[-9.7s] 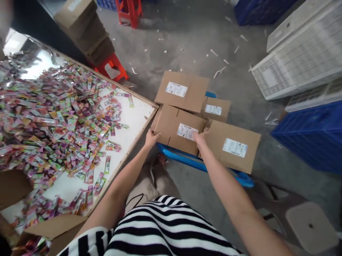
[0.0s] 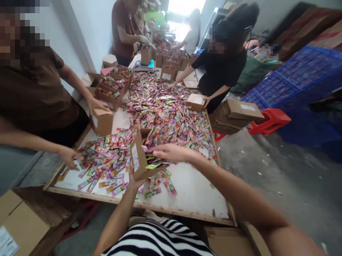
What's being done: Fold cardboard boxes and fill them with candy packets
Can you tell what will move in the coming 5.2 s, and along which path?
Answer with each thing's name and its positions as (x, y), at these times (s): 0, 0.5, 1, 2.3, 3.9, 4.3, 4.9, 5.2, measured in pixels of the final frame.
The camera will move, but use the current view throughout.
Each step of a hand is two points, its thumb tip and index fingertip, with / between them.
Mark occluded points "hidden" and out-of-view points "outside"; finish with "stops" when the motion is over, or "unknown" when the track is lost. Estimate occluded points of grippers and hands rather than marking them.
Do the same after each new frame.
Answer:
cardboard box with white label: (146, 155) (149, 154) (171, 175) (178, 169) hidden hidden (101, 173) (101, 173)
cardboard box with white label: (224, 242) (224, 242) (224, 242) (224, 242) outside outside (199, 188) (183, 179)
left hand: (134, 164)/(144, 161) (137, 166)/(145, 162) (157, 183)/(152, 170) (164, 173)/(164, 174) (233, 242)/(233, 235) (249, 245)/(241, 240) (172, 162)/(170, 157) (170, 160)/(172, 162)
right hand: (153, 155)/(151, 152) (164, 155)/(163, 146) (184, 177)/(186, 165) (179, 173)/(174, 171) outside outside (210, 203)/(223, 193) (185, 189)/(200, 178)

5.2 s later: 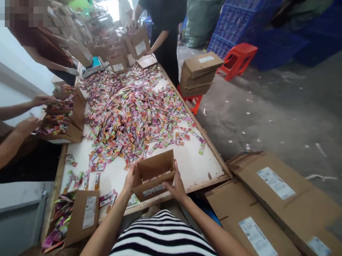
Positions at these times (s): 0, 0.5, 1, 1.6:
cardboard box with white label: (154, 176) (151, 173) (149, 179) (146, 175)
left hand: (136, 163)/(143, 162) (142, 173)/(141, 167) (140, 183)/(140, 176) (146, 178)/(145, 171)
right hand: (163, 181)/(174, 163) (162, 175)/(164, 174) (163, 170)/(166, 164) (162, 165)/(166, 161)

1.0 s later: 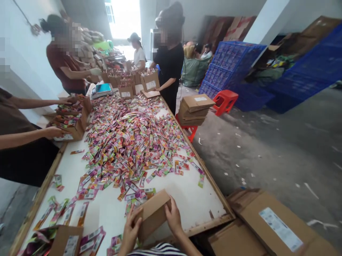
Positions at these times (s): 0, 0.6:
left hand: (139, 219)/(139, 210) (145, 213)/(144, 203)

